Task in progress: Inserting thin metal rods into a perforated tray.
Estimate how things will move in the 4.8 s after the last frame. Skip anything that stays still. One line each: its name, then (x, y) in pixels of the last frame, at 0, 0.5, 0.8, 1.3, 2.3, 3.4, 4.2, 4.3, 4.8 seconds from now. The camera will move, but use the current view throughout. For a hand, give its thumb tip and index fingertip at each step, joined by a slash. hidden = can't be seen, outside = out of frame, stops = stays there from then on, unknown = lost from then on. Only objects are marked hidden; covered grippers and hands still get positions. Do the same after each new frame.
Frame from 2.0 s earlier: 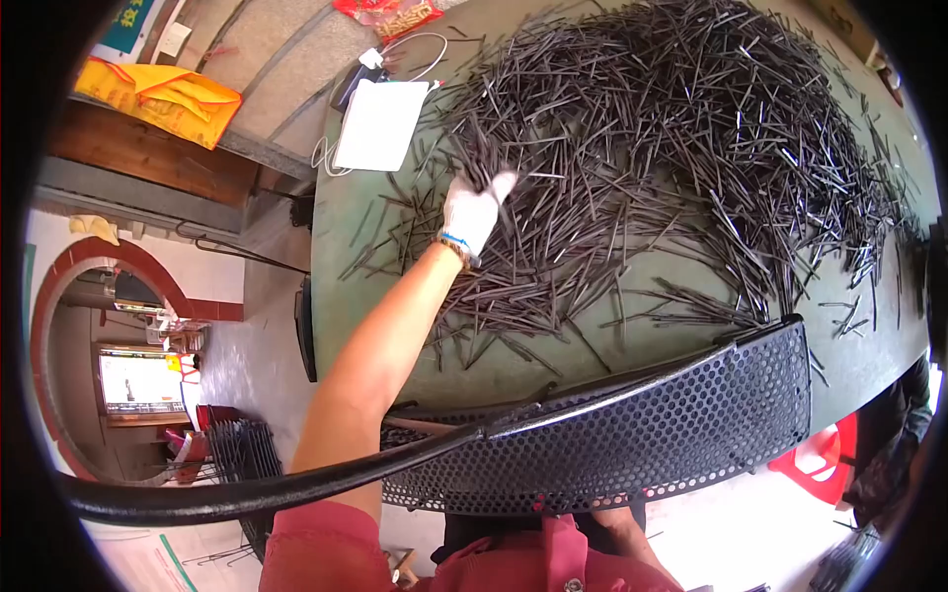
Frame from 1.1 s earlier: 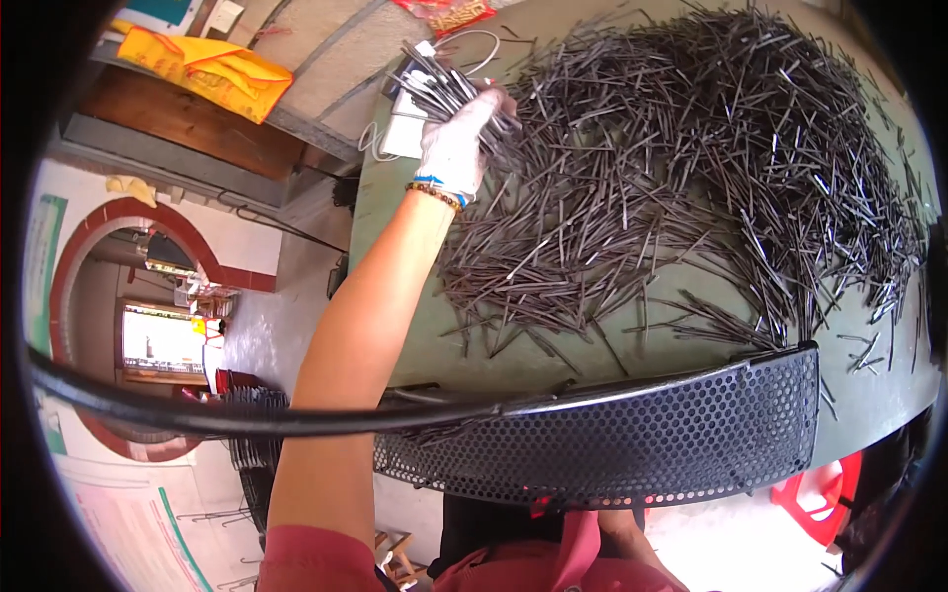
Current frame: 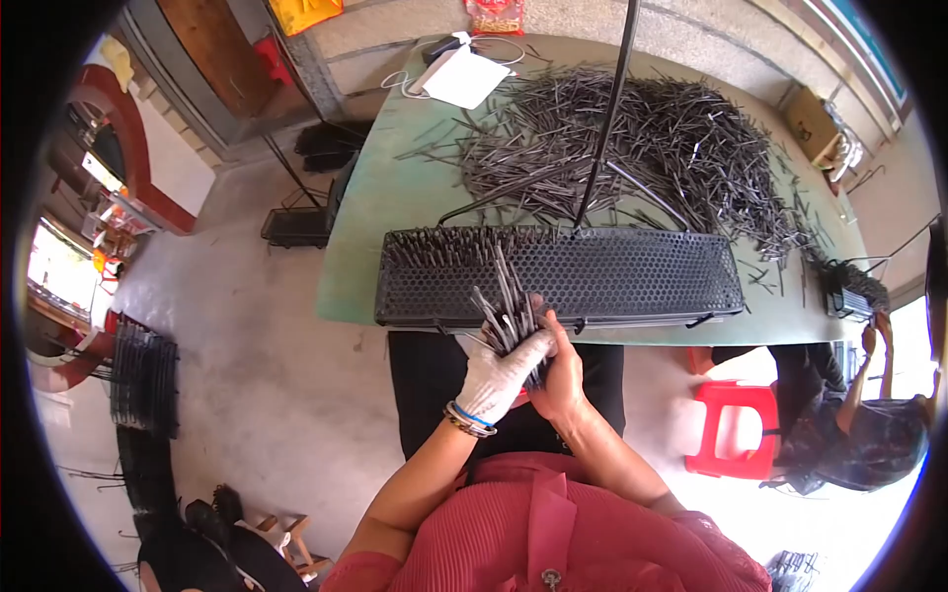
bundle of thin dark metal rods: (514, 326) (538, 352) (536, 346) (539, 340) (534, 343) stops
thin dark metal rod: hidden (572, 327) (568, 303) (553, 225) (522, 242) hidden hidden hidden hidden
thin dark metal rod: hidden hidden hidden hidden hidden (562, 250) (558, 228) (554, 229) (547, 237)
left hand: (544, 337)/(534, 304) (558, 378)/(576, 352) (550, 368)/(568, 346) (561, 345)/(569, 338) (554, 352)/(564, 348) stops
right hand: (556, 312)/(519, 309) (569, 296)/(557, 302) (573, 283)/(563, 286) (561, 217)/(560, 207) (533, 237)/(530, 220) (580, 221)/(573, 221) (569, 220)/(572, 210) (566, 221)/(569, 211) (557, 238)/(558, 221)

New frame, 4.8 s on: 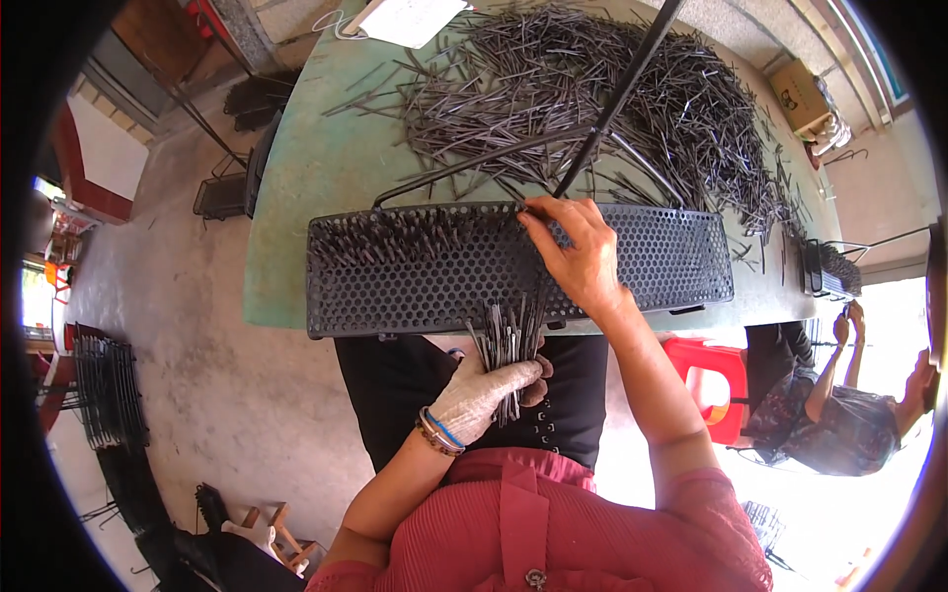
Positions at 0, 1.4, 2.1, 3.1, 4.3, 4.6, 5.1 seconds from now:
bundle of thin dark metal rods: (507, 355) (480, 356) (457, 362) (473, 353) (473, 355) (477, 357) (471, 351)
thin dark metal rod: hidden hidden (482, 343) (483, 220) (480, 226) (475, 229) hidden
left hand: (533, 365)/(540, 350) (506, 363)/(515, 349) (490, 374)/(498, 354) (494, 359)/(505, 344) (496, 359)/(507, 353) (502, 362)/(510, 353) (502, 355)/(506, 339)
right hand: (529, 221)/(531, 201) (518, 325)/(509, 281) (504, 354)/(484, 346) (494, 212)/(495, 191) (493, 232)/(493, 209) (492, 230)/(490, 210) (505, 302)/(500, 302)

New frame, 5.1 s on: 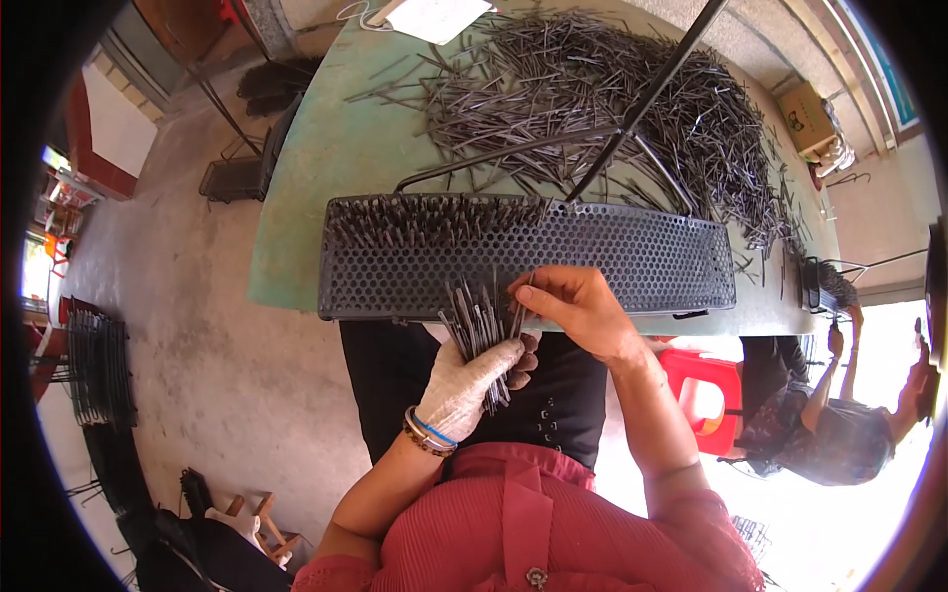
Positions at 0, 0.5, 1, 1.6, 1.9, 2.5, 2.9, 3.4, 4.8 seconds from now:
thin dark metal rod: (521, 308) (541, 213) (534, 212) (525, 217) (520, 214) hidden hidden hidden hidden
thin dark metal rod: hidden hidden hidden hidden hidden (515, 312) (515, 306) (509, 213) (489, 211)
right hand: (520, 292)/(514, 293) (567, 202)/(563, 189) (550, 202)/(552, 189) (535, 219)/(536, 200) (531, 222)/(529, 201) (515, 295)/(516, 283) (517, 279)/(511, 281) (523, 204)/(526, 190) (500, 220)/(502, 197)

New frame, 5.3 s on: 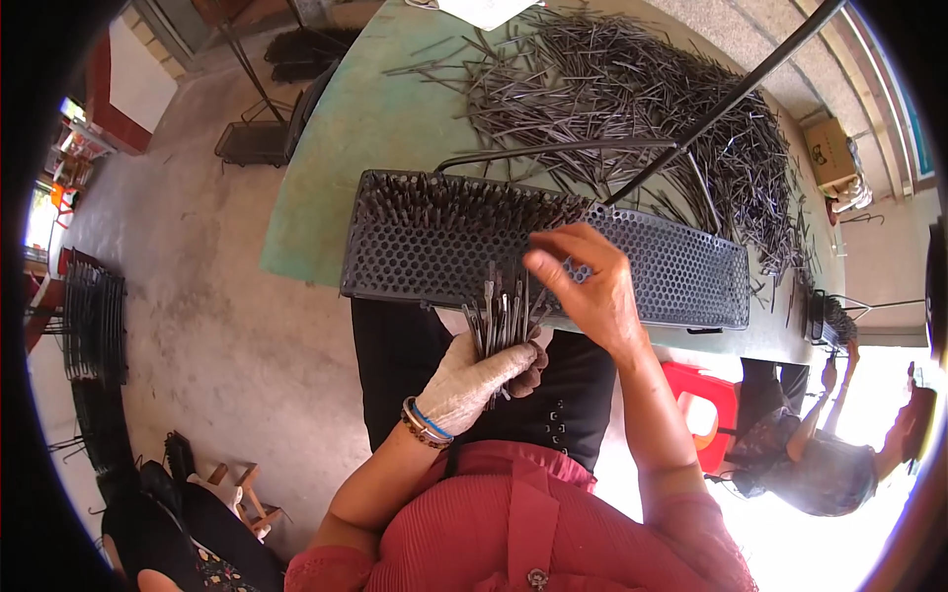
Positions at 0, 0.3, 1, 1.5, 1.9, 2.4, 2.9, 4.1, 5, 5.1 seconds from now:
bundle of thin dark metal rods: (502, 332) (499, 331) (467, 343) (422, 345) (420, 343) (426, 346) (425, 346) (425, 328) stops
thin dark metal rod: hidden (531, 300) (493, 228) (362, 211) (367, 211) (364, 206) (360, 208) hidden hidden hidden
thin dark metal rod: hidden hidden hidden hidden hidden hidden hidden (431, 229) (389, 210) (384, 212)
left hand: (527, 347)/(534, 342) (524, 345)/(529, 345) (491, 352)/(501, 352) (445, 360)/(458, 360) (437, 353)/(460, 360) (446, 353)/(465, 359) (446, 356)/(464, 360) (450, 337)/(461, 334) stops
right hand: (530, 257)/(540, 240) (536, 274)/(531, 275) (519, 197)/(515, 180) (372, 197)/(374, 183) (380, 196)/(379, 185) (377, 214)/(371, 193) (371, 219)/(364, 200) (443, 197)/(442, 184) (397, 211)/(400, 191) (397, 215)/(395, 197)

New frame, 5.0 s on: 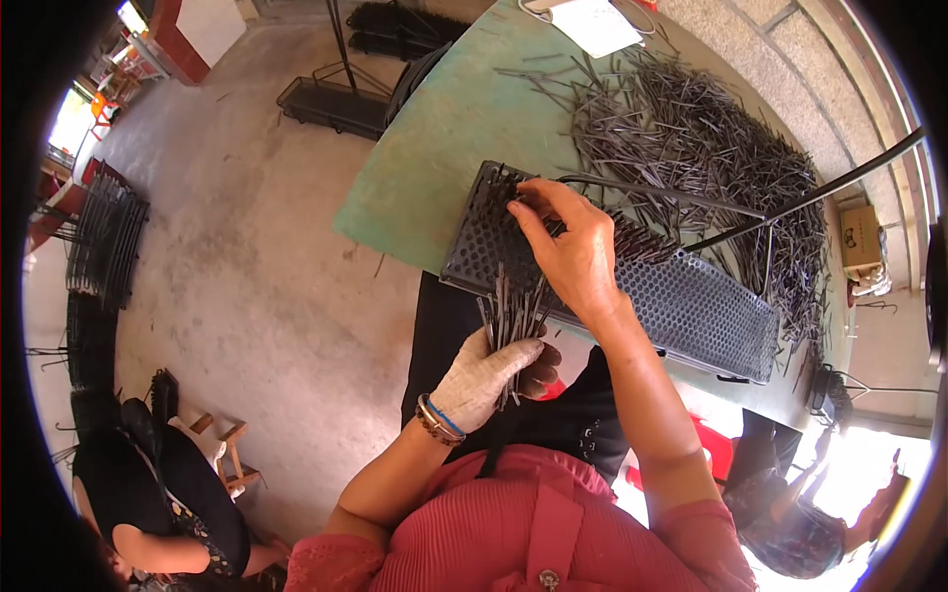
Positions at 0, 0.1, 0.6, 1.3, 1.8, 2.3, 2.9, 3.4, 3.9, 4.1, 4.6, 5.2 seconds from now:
bundle of thin dark metal rods: (510, 330) (508, 331) (511, 333) (510, 329) (532, 327) (523, 330) (521, 329) (520, 330) (519, 331) (519, 332) (513, 336) (550, 333)
thin dark metal rod: hidden hidden hidden hidden (569, 295) (561, 212) (541, 218) (526, 214) (518, 205) (520, 211) hidden hidden
thin dark metal rod: hidden hidden hidden hidden hidden hidden hidden hidden hidden hidden (528, 313) (574, 218)
left hand: (535, 342)/(541, 340) (533, 342)/(542, 340) (535, 347)/(544, 345) (534, 342)/(543, 339) (556, 340)/(565, 340) (550, 336)/(557, 334) (540, 328)/(547, 337) (539, 335)/(547, 337) (537, 337)/(548, 340) (538, 339)/(548, 341) (537, 343)/(546, 351) (571, 345)/(579, 345)
right hand: (519, 209)/(525, 192) (517, 213)/(520, 195) (510, 223)/(506, 203) (558, 229)/(561, 214) (584, 261)/(572, 259) (580, 195)/(578, 184) (562, 200)/(563, 186) (536, 228)/(537, 206) (530, 222)/(526, 198) (531, 227)/(528, 204) (569, 321)/(537, 296) (584, 229)/(588, 195)

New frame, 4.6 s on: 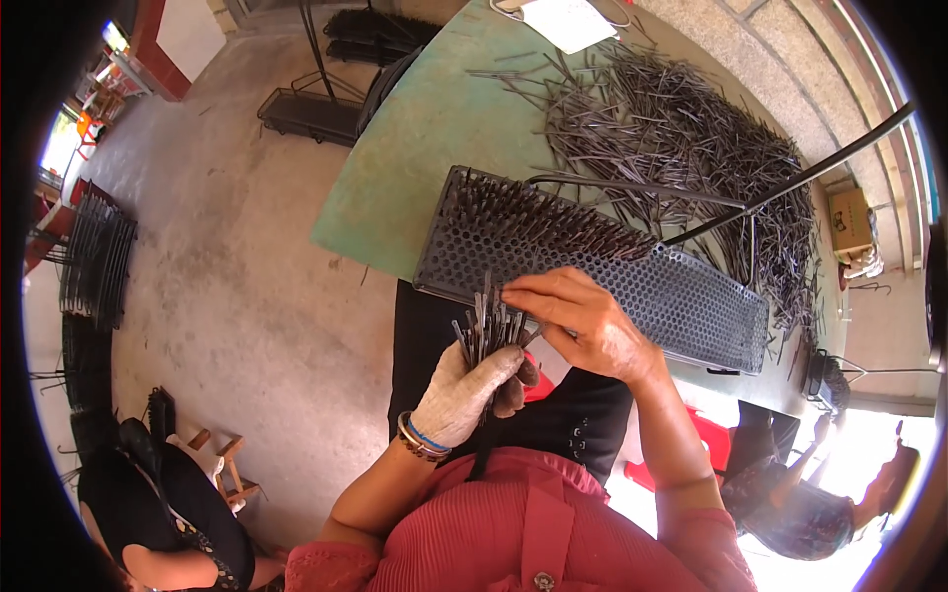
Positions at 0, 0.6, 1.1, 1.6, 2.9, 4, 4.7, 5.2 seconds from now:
bundle of thin dark metal rods: (490, 339) (529, 334) (512, 338) (495, 337) (537, 360) (550, 353) (557, 338) (553, 335)
thin dark metal rod: (504, 315) (545, 217) (525, 211) (519, 218) hidden hidden hidden hidden
thin dark metal rod: hidden hidden hidden hidden (557, 348) (575, 351) (635, 275) (605, 241)
left hand: (514, 346)/(525, 353) (551, 345)/(559, 344) (538, 349)/(543, 352) (525, 353)/(530, 348) (567, 384)/(576, 369) (573, 374)/(579, 362) (582, 352)/(590, 346) (568, 346)/(575, 350)
right hand: (546, 321)/(512, 298) (556, 227)/(558, 193) (532, 224)/(537, 184) (526, 234)/(528, 209) (563, 340)/(557, 330) (591, 345)/(580, 337) (666, 273)/(665, 254) (621, 240)/(622, 222)

